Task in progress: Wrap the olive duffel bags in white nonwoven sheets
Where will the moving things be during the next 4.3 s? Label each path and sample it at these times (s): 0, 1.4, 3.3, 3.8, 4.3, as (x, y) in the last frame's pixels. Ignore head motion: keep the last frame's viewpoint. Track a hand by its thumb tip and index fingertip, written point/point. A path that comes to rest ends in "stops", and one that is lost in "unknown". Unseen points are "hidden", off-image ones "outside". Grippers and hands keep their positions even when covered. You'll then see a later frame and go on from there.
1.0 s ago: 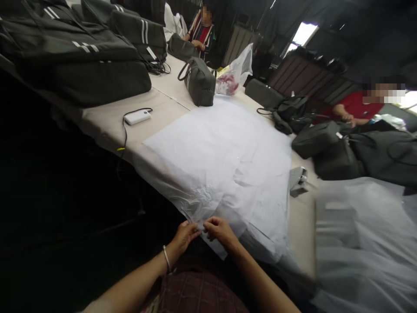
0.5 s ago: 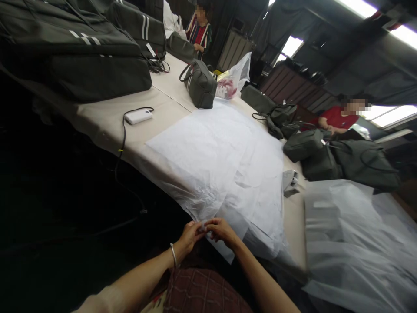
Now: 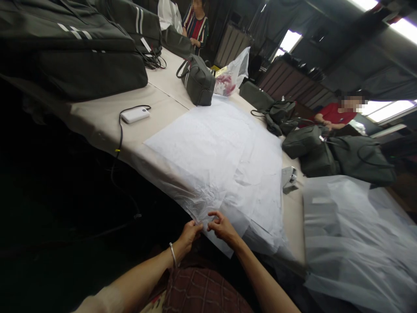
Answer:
right hand: (209, 225)/(208, 215) (221, 213)/(219, 212) (206, 225)/(210, 226) (211, 225)/(218, 233) (235, 207)/(224, 207)

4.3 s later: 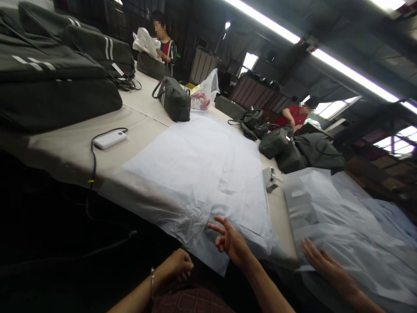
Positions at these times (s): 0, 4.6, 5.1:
olive duffel bag with white stripes: (175, 99) hidden (186, 147)
right hand: (223, 218)/(214, 220) (198, 162)/(200, 158) (201, 150)/(193, 149)

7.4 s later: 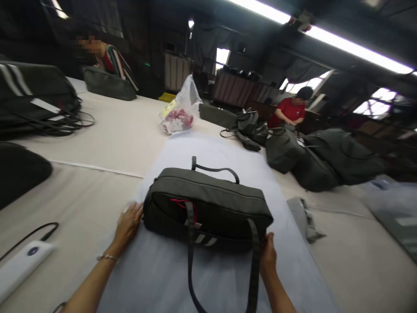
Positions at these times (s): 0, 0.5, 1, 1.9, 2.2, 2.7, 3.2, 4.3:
olive duffel bag with white stripes: (205, 211) (212, 212) (205, 209) (200, 214) (198, 218) (190, 216) (194, 206) (191, 215)
left hand: (140, 210)/(144, 204) (144, 201)/(153, 200) (139, 210)/(144, 201) (190, 193)/(192, 189) (192, 168)/(190, 169) (189, 174)/(188, 179) (199, 159)/(198, 159) (192, 159)/(198, 156)
right hand: (269, 231)/(259, 225) (250, 237)/(254, 226) unknown

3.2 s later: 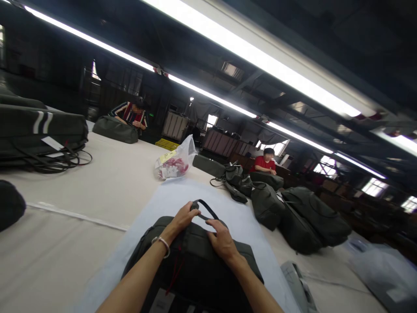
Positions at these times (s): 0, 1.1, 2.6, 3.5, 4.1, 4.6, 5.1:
olive duffel bag with white stripes: (192, 270) (194, 276) (188, 269) (191, 251) (191, 255) (186, 266) (179, 274)
left hand: (199, 211)/(198, 210) (196, 211)/(199, 207) (195, 228)/(203, 228) outside unknown
right hand: (211, 231)/(206, 218) (211, 231)/(208, 209) (197, 291)/(196, 283) outside/(199, 302) outside/(199, 309) outside (246, 263)/(237, 261)

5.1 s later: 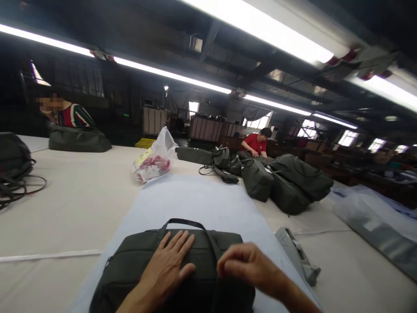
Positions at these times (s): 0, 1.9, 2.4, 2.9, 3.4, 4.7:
white nonwoven sheet: (192, 213) (189, 223) (186, 220) (179, 220) (179, 222) hidden
left hand: (191, 266)/(195, 237) (146, 207)/(140, 213) (154, 197)/(148, 204) (144, 204)/(138, 204) (149, 208)/(144, 212) (100, 225)/(101, 203)
right hand: (222, 268)/(215, 265) (234, 207)/(237, 209) (223, 199)/(224, 200) (204, 197)/(206, 190) (207, 194)/(207, 195) unknown

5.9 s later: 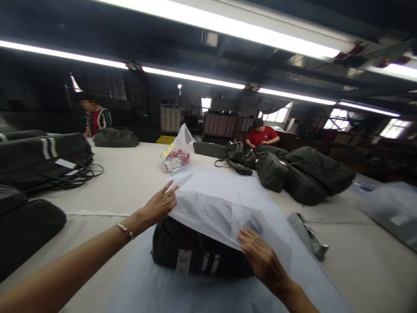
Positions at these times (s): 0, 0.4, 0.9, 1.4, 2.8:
white nonwoven sheet: (218, 217) (207, 226) (204, 226) (196, 227) (201, 221)
left hand: (171, 203)/(175, 205) (135, 244)/(143, 245) (166, 204)/(160, 193) (95, 215)/(92, 222) (236, 260)/(247, 243)
right hand: (246, 248)/(239, 250) (249, 257)/(241, 256) stops

